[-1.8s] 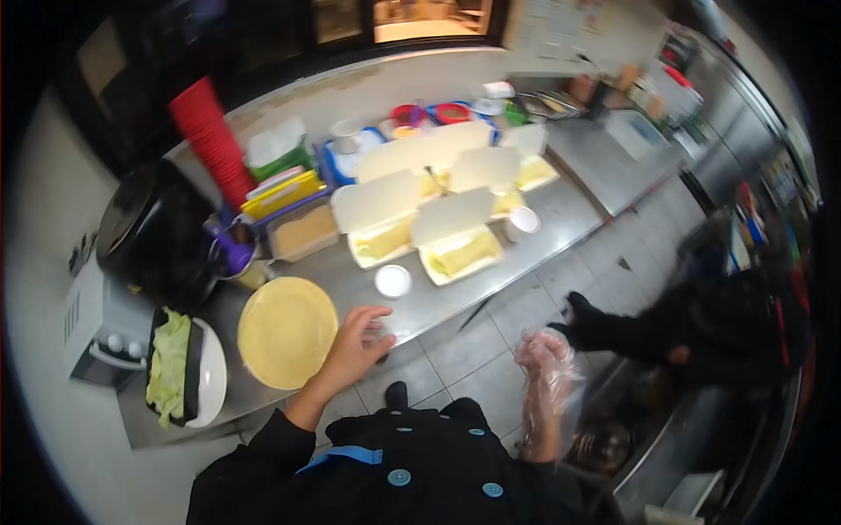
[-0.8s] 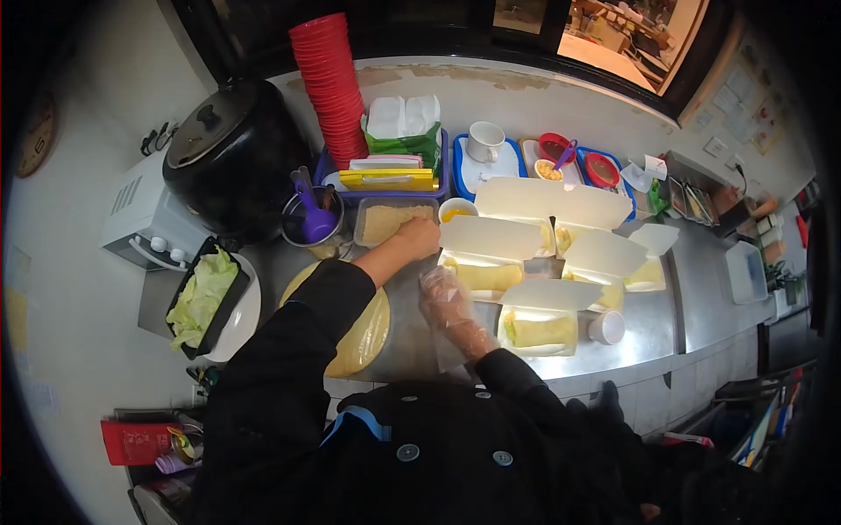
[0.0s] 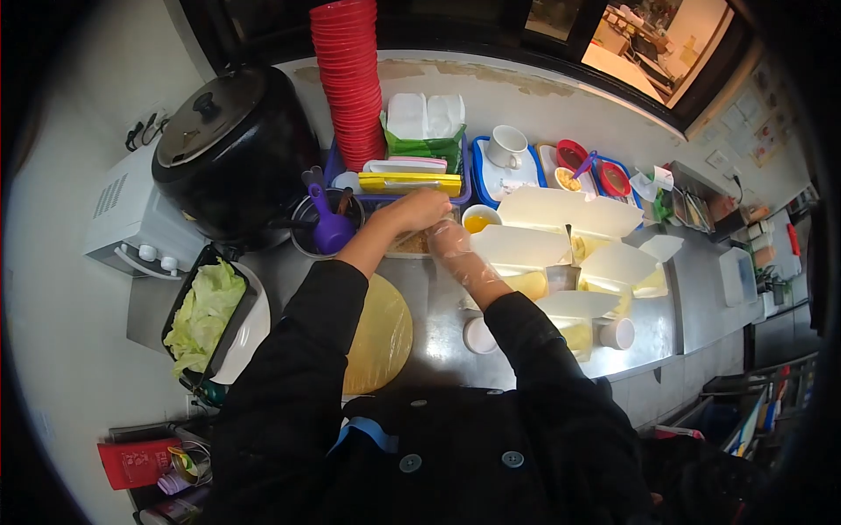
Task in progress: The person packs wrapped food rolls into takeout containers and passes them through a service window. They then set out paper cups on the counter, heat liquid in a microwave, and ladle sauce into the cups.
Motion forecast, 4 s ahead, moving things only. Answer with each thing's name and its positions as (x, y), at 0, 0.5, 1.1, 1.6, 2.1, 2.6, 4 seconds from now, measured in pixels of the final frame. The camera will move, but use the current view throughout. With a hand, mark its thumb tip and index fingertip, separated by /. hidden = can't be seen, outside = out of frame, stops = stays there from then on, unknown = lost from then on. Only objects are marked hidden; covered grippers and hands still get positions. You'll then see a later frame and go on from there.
clear plastic tub lid: (401, 213) (422, 216) (424, 220) (421, 230) stops
left hand: (450, 208)/(441, 210) (449, 205)/(440, 213) (457, 223)/(447, 224) (447, 279)/(454, 270) (446, 281)/(450, 279) (561, 343)/(562, 342) (520, 331)/(519, 329)
right hand: (430, 230)/(431, 233) (503, 236)/(506, 238) (533, 267)/(536, 265) (583, 269)/(581, 268) (587, 341)/(586, 336) (582, 342)/(581, 339) (575, 342)/(577, 340)

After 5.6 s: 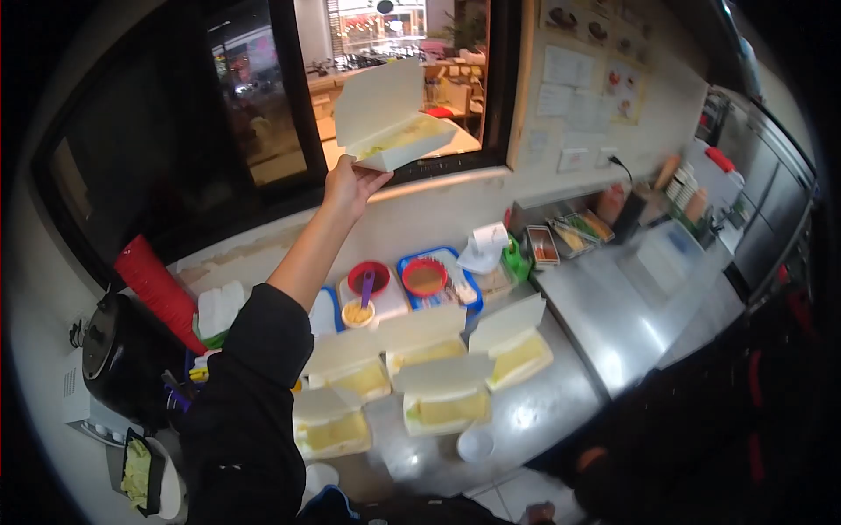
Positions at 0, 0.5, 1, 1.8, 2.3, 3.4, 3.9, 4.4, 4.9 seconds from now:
white takeout box with food roll: (398, 131) (369, 142) (350, 150) stops
white takeout box with food roll: (330, 428) (330, 428) (330, 428) (331, 431) (326, 430) (435, 127) (418, 119) (399, 139) (399, 143)

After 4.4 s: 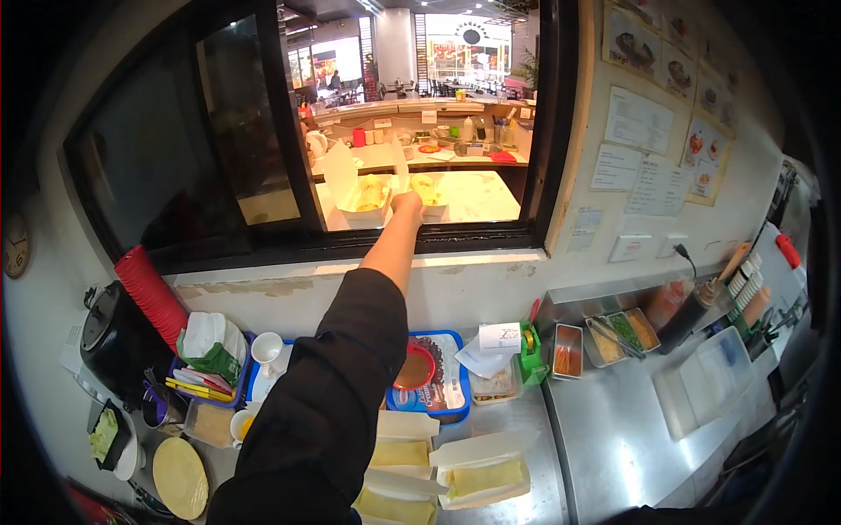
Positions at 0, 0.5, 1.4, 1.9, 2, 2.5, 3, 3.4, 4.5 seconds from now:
clear plastic tub of crushed topping: (210, 423) (210, 423) (209, 425) (208, 427) (209, 430) (237, 473) (239, 479) stops
clear plastic tub lid: (210, 421) (210, 421) (209, 423) (209, 424) (210, 427) (238, 471) (240, 477) (236, 470) (237, 468)
left hand: (415, 192)/(406, 190) (286, 502)/(305, 473) (219, 429)/(214, 421) (222, 456)/(217, 447) (219, 463)/(215, 457) (257, 505)/(254, 499) (265, 509)/(261, 501) (241, 482)/(247, 481) (242, 477)/(252, 473)
right hand: (477, 512)/(482, 513) outside outside (246, 500)/(251, 496) (255, 504)/(260, 500) (270, 507)/(275, 507) (274, 509)/(275, 507) (271, 502)/(269, 499) (249, 495)/(248, 483)

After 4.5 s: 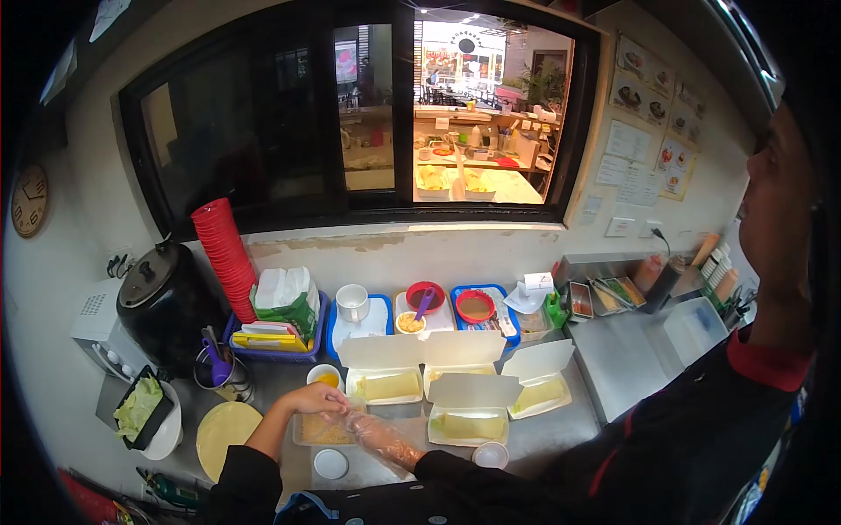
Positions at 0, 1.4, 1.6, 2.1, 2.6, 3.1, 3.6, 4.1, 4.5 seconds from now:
left hand: (343, 410)/(348, 408) (371, 444)/(358, 418) (373, 445)/(358, 424) (372, 443)/(365, 431) (372, 443)/(364, 429) (370, 438)/(364, 430) (370, 441)/(362, 426) (422, 420)/(412, 418) (430, 414)/(429, 413)
right hand: (349, 429)/(344, 420) (468, 409)/(460, 401) (470, 410)/(463, 403) (470, 410)/(465, 403) (470, 410)/(465, 404) (485, 405)/(483, 401) (483, 420)/(483, 416) (485, 418)/(486, 413) (500, 412)/(500, 409)

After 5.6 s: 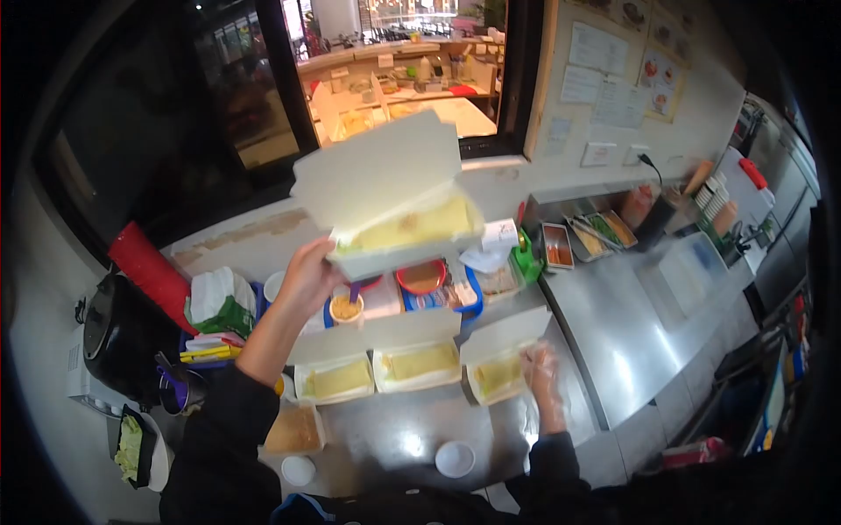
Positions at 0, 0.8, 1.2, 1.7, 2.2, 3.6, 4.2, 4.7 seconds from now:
clear plastic tub lid: (293, 428) (293, 428) (293, 428) (288, 421) (278, 413) (281, 413) (278, 414) (285, 416)
white takeout box with food roll: (401, 220) (458, 112) stops
left hand: (333, 242)/(347, 237) (461, 115)/(448, 118) (365, 334)/(362, 312) (322, 443)/(308, 426) (289, 422)/(294, 422) (282, 417)/(291, 415) (283, 417)/(292, 417) (288, 421)/(295, 418)
right hand: (527, 354)/(525, 356) (525, 370)/(530, 368) (537, 358)/(536, 364) (389, 426)/(383, 420) (299, 440)/(302, 436) (319, 401)/(318, 399) (298, 435)/(302, 435) (401, 359)/(401, 355)

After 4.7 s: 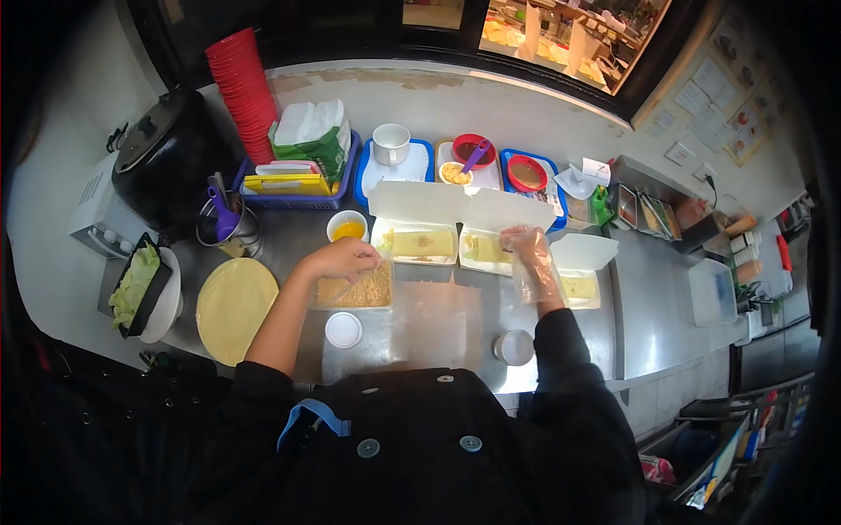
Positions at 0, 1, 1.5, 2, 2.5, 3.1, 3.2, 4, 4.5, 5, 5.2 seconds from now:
clear plastic tub of crushed topping: (353, 286) (353, 286) (353, 286) (339, 283) (305, 265) (291, 247) (289, 243) (299, 228) stops
clear plastic tub lid: (351, 268) (345, 270) (358, 271) (343, 280) (308, 262) (290, 244) (288, 240) (300, 226) stops
white takeout box with food roll: (578, 281) (578, 281) (578, 281) (578, 281) (578, 281) (578, 281) (578, 281) (578, 281) (580, 280) (612, 191) (605, 128)
left hand: (378, 264)/(379, 265) (377, 264)/(379, 264) (381, 268)/(381, 269) (385, 311)/(387, 296) (349, 280)/(350, 269) (322, 273)/(327, 258) (319, 271)/(326, 255) (508, 288)/(506, 286) (553, 289)/(545, 285) (593, 207)/(585, 196) (598, 152)/(582, 136)
right hand: (501, 236)/(500, 234) (370, 292)/(369, 290) (412, 275)/(408, 269) (585, 282)/(586, 278) (589, 268)/(589, 269) (582, 273)/(585, 275) (584, 273)/(586, 273) (606, 293)/(608, 290) (608, 300)/(604, 301) (645, 201)/(638, 198) (633, 150)/(624, 140)

